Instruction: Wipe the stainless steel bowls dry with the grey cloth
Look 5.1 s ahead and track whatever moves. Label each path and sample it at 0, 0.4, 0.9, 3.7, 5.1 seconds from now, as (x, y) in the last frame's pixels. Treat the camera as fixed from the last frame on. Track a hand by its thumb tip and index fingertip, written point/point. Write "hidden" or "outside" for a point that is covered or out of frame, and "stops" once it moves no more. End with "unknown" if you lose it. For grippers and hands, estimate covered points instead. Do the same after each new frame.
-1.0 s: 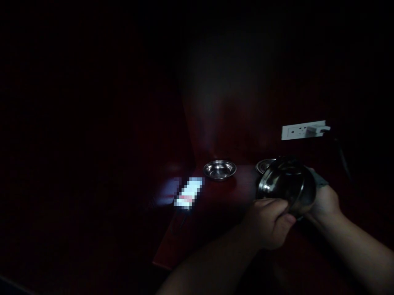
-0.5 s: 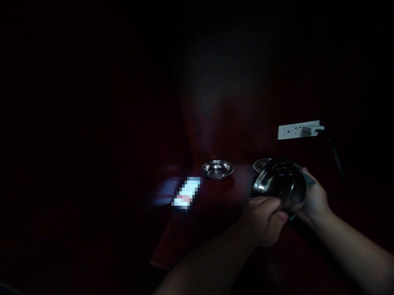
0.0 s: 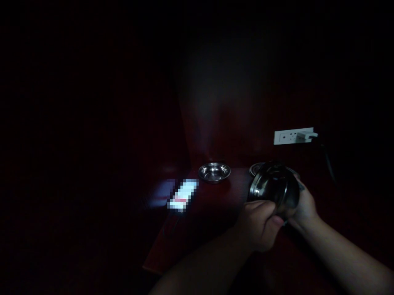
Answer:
deep stainless steel bowl: (274, 191) (274, 188) (257, 178) (262, 175) (269, 188)
grey cloth: (299, 186) (287, 220) hidden (283, 205) (284, 185)
left hand: (285, 223)/(276, 226) (283, 217)/(284, 215) (275, 202)/(276, 184) (280, 208)/(283, 187) (265, 203)/(268, 217)
right hand: (291, 175)/(284, 174) (283, 177)/(274, 181) unknown

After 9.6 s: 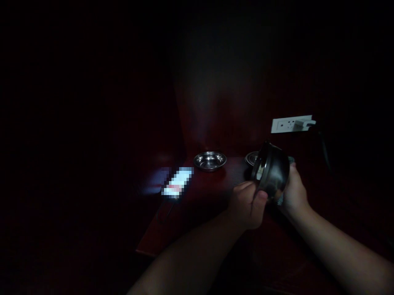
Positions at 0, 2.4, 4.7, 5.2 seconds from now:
left hand: (266, 195)/(267, 200) (267, 197)/(258, 207) (269, 192)/(261, 206) (270, 193)/(268, 201)

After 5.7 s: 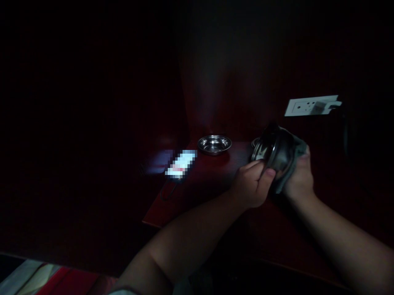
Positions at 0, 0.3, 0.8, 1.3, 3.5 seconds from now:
grey cloth: (293, 159) (282, 154) (286, 156) (284, 157) hidden
left hand: (274, 171)/(274, 179) (271, 169)/(268, 180) (275, 171)/(269, 185) stops
right hand: (305, 153)/(288, 139) (285, 168)/(284, 136) (293, 153)/(287, 133) (291, 152)/(284, 133) unknown

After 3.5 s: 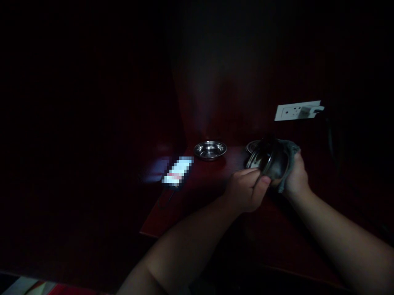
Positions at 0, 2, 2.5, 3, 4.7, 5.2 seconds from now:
deep stainless steel bowl: (268, 162) (265, 158) (261, 154) (239, 149) (270, 161) (262, 148)
grey cloth: hidden (283, 182) (276, 183) (259, 175) hidden (274, 184)
left hand: (270, 179)/(264, 190) (267, 180)/(262, 189) (268, 178)/(265, 184) (251, 164)/(251, 154) (273, 189)/(266, 196) (262, 178)/(270, 172)

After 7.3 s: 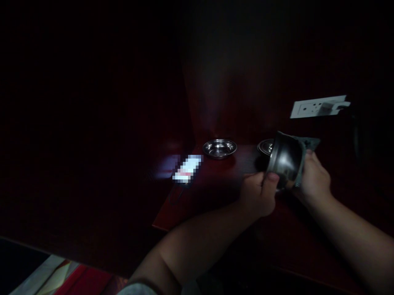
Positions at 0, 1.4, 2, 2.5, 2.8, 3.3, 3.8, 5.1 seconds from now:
deep stainless steel bowl: (285, 161) (279, 160) (284, 163) (280, 158) (278, 155) (273, 148) (254, 147) (284, 155)
grey cloth: (304, 153) (292, 160) (306, 157) (294, 163) (290, 170) (287, 173) (283, 169) hidden
left hand: (274, 173)/(269, 191) (282, 171)/(277, 191) (281, 177)/(277, 197) (268, 172)/(271, 189) (268, 170)/(275, 183) (274, 169)/(282, 164) (282, 172)/(284, 152) (293, 185)/(286, 187)
right hand: (304, 151)/(295, 149) (295, 173)/(287, 145) (309, 154)/(290, 148) (295, 152)/(285, 151) (291, 152)/(281, 153) (285, 153)/(276, 156) (283, 155)/(273, 161) (296, 149)/(288, 154)

